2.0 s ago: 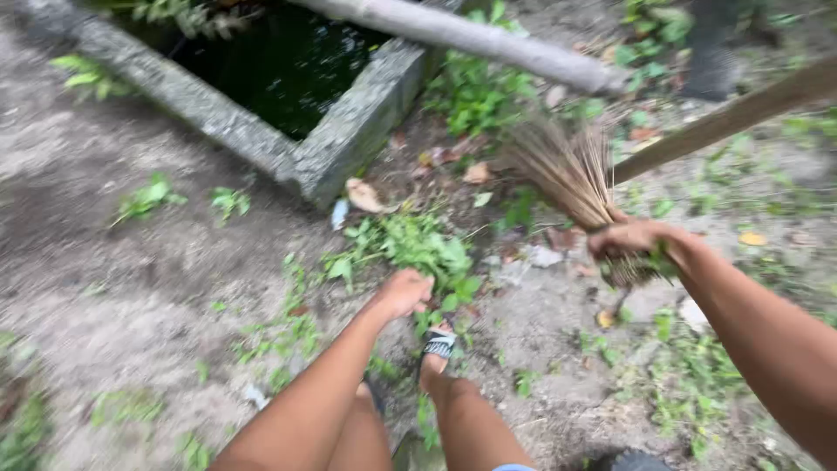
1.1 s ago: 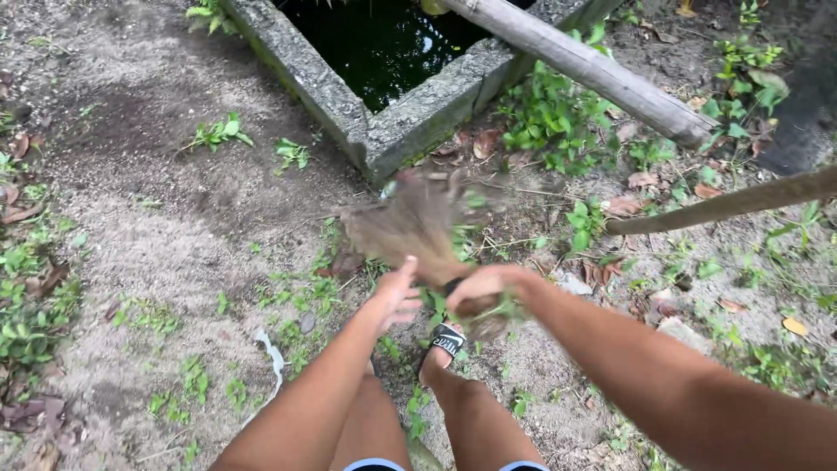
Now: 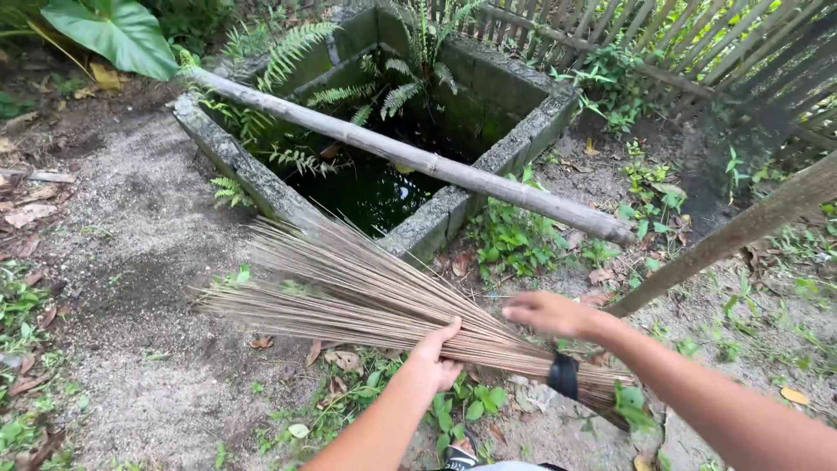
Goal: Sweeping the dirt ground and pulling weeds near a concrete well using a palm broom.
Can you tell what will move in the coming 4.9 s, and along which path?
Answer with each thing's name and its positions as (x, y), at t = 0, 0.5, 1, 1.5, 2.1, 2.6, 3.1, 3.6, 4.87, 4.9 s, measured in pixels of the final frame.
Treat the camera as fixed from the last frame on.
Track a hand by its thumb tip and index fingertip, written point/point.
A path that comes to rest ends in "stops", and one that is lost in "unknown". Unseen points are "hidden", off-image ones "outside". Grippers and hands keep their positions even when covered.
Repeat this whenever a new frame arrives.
palm stick broom: (438, 330) (472, 303) (517, 300) (506, 251) (476, 238) (523, 291) (533, 323) (633, 384) (525, 354) (533, 353)
left hand: (456, 320)/(455, 331) (496, 319)/(494, 314) (506, 281)/(504, 279) (500, 226)/(504, 231) (472, 226)/(470, 237) (500, 291)/(513, 334) (541, 321)/(540, 337) (508, 310)/(513, 317) (475, 307)/(479, 311) (472, 306)/(478, 311)
right hand: (505, 311)/(506, 302) (469, 276)/(487, 293) (545, 261)/(539, 266) (558, 243)/(536, 265) (522, 374)/(531, 324) (578, 332)/(542, 339) (581, 404)/(572, 359) (644, 451)/(671, 428) (551, 420)/(544, 392) (562, 423)/(548, 389)

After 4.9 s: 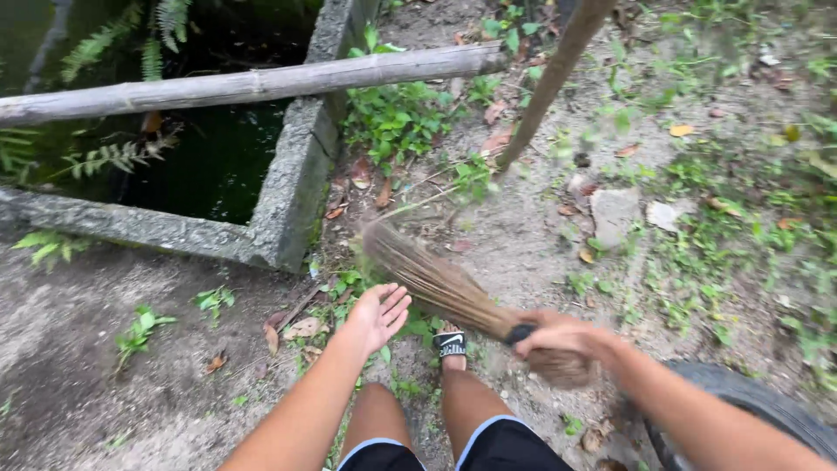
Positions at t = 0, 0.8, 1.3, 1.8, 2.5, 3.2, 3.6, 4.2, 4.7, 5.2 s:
palm stick broom: (464, 301) (379, 393) (467, 243) (349, 370) (464, 190) (440, 247) (426, 321) (540, 218) (533, 224) (452, 267)
bunch of pulled green weeds: (347, 298) (347, 298) (347, 298) (347, 298) (347, 298) (347, 298) (347, 298) (421, 269) (431, 271) (289, 344)
left hand: (387, 288)/(396, 286) (370, 336)/(378, 333) (372, 345)/(383, 341) (367, 359)/(385, 363) (375, 343)/(385, 340) (348, 353)/(361, 349) (358, 349)/(367, 345) (408, 238)/(385, 234) (417, 252)/(414, 237) (276, 300)/(234, 307)
right hand: (521, 356)/(497, 321) (457, 431)/(431, 391) (498, 290)/(489, 256) (455, 364)/(402, 338) (477, 234)/(485, 200) (490, 285)/(471, 250) (502, 354)/(467, 314) (500, 215)/(528, 219) (474, 240)/(516, 241) (426, 311)/(459, 288)

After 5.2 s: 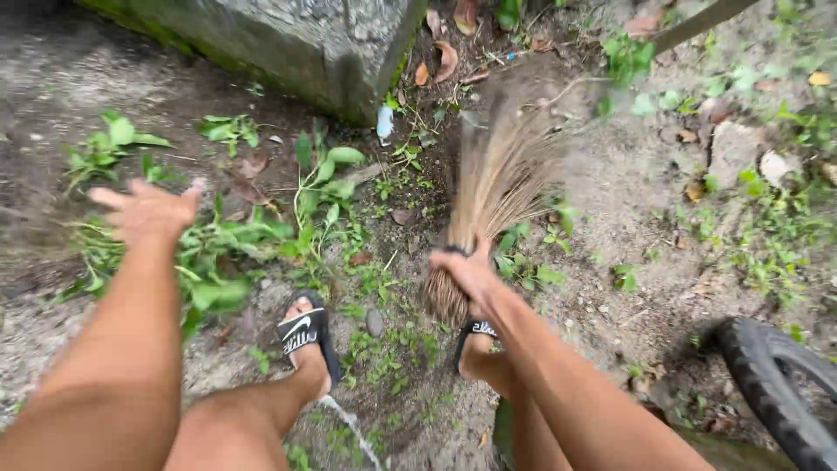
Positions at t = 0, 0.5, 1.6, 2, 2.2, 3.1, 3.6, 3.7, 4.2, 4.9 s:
palm stick broom: (484, 203) (512, 335) (666, 305) (446, 391) (526, 362) outside (183, 337) (62, 416) (188, 276) (28, 297)
bunch of pulled green weeds: (209, 262) outside stops
flat wood scrap: (362, 175) (362, 175) (362, 175) (362, 175) (362, 175) (362, 175) (362, 175) (362, 175) (362, 175) (22, 250)
left hand: (199, 187)/(126, 183) (345, 279)/(324, 280) (459, 303)/(442, 301) (399, 321)/(386, 301) (371, 293)/(361, 304) (87, 384)/(119, 369) (138, 390)/(149, 389) (130, 402)/(146, 397) (29, 367)/(59, 358) outside
right hand: (433, 263)/(482, 235) outside/(534, 374) (647, 324)/(630, 326) outside/(482, 402) (561, 465)/(555, 403) outside (193, 382)/(208, 379) (101, 459)/(127, 426) (167, 325)/(221, 318) (18, 356)/(77, 335)

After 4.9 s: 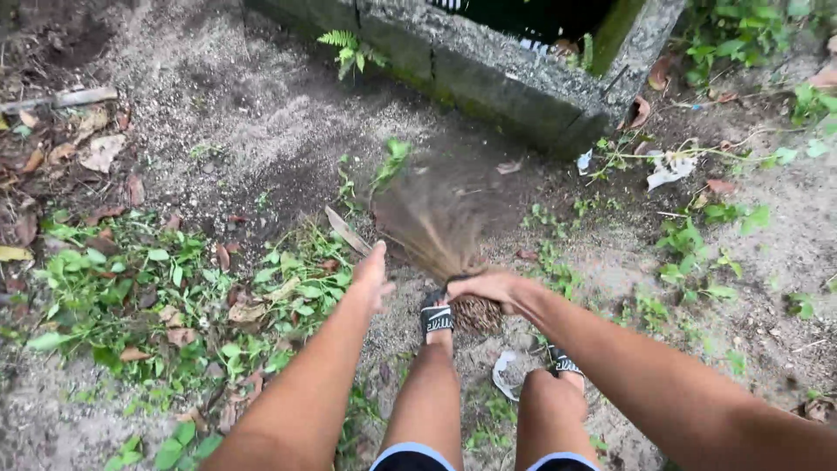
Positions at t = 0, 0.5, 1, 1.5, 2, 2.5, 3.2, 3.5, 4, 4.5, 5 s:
palm stick broom: (447, 255) (536, 204) (567, 206) (594, 304) (466, 387) (557, 310) (316, 400) (414, 349) outside (581, 410) (780, 343)
bunch of pulled green weeds: (303, 272) (303, 272) (303, 272) (303, 272) (303, 272) (303, 272) (118, 369) (172, 342) stops
flat wood scrap: (348, 232) (276, 312) stops
left hand: (383, 242)/(383, 256) (414, 259)/(423, 265) (429, 250)/(433, 257) (458, 306)/(454, 298) (432, 338)/(454, 368) (411, 358)/(412, 356) (347, 392)/(356, 396) (420, 359)/(433, 372) outside/(285, 444) (522, 374)/(546, 352) (740, 333)/(764, 323)
right hand: (455, 290)/(460, 285) (535, 233)/(548, 248) (549, 251)/(568, 237) (648, 386)/(639, 344) (492, 411)/(484, 416) (563, 337)/(568, 349) (395, 454)/(385, 439) (416, 391)/(419, 400) outside (639, 396)/(607, 379) (778, 277)/(759, 294)

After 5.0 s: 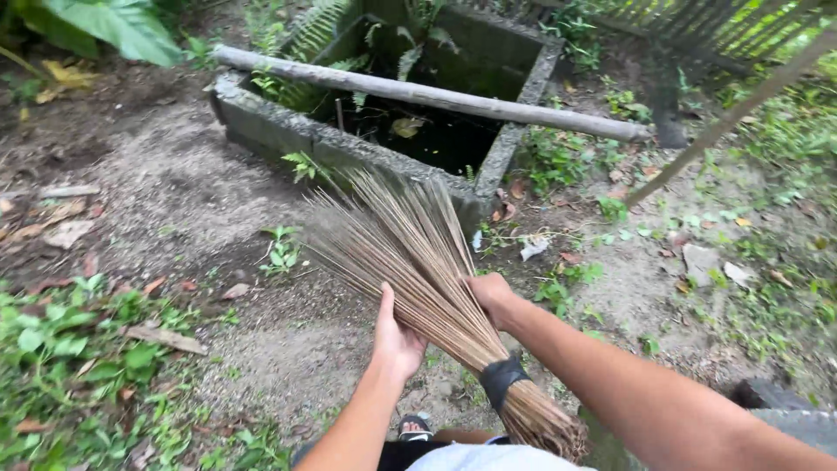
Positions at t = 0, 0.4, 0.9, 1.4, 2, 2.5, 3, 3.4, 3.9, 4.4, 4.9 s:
palm stick broom: (445, 311) (483, 262) (495, 229) (486, 227) (524, 205) (629, 184) (717, 168) (633, 168) (603, 150) (535, 101) (522, 84)
left hand: (383, 283)/(416, 288) (440, 236)/(444, 241) (468, 199)/(471, 207) (455, 194)/(478, 209) (466, 200)/(495, 213) (571, 186)/(587, 210) (700, 164)/(711, 176) (640, 149)/(644, 155) (600, 131)/(597, 131) (528, 78)/(534, 78) (516, 36)/(520, 39)
right hand: (460, 277)/(459, 292) (519, 231)/(514, 242) (526, 217)/(512, 231) (520, 225)/(496, 247) (616, 220)/(564, 205) (712, 173)/(690, 177) (748, 152)/(737, 163) (733, 112)/(717, 122) (655, 79)/(649, 82) (621, 40)/(616, 44) (598, 48)/(589, 67)

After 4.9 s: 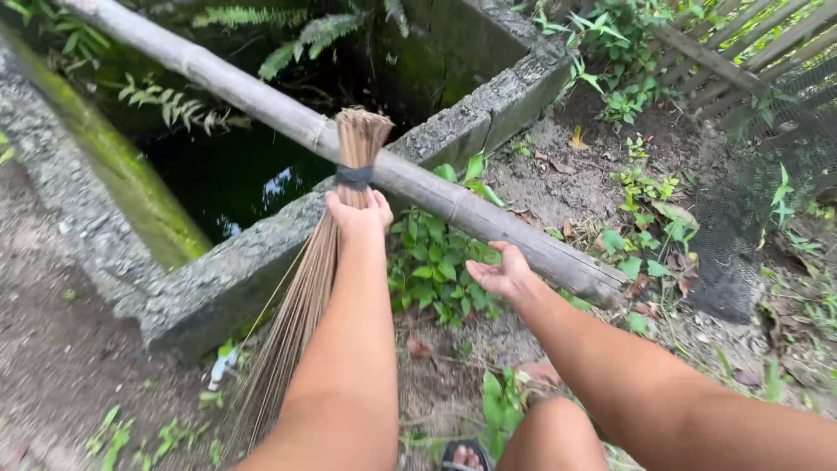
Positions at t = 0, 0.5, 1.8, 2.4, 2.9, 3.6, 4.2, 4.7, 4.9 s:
palm stick broom: (316, 275) (301, 252) (285, 245) (324, 274) (323, 287) (308, 278) (307, 281) stops
gray bamboo pole: (268, 105) (373, 188) (371, 159) (491, 263) stops
leafy green weed clump: (438, 264) (438, 264) (438, 264) (438, 264) (434, 290) (426, 307) (415, 311) stops
left hand: (323, 191)/(347, 192) (303, 177)/(332, 177) (341, 176)/(343, 175) (362, 232)/(320, 186) (361, 235)/(320, 193) (347, 235)/(310, 197) (348, 233)/(312, 196) (342, 237)/(306, 200) (338, 236)/(300, 200)
right hand: (491, 243)/(477, 264) (523, 223)/(496, 241) (515, 167)/(516, 155) (481, 245)/(480, 239) (396, 274)/(385, 242) (404, 298)/(421, 290) (437, 310)/(432, 321) (424, 283)/(405, 272) (414, 258)/(406, 231)

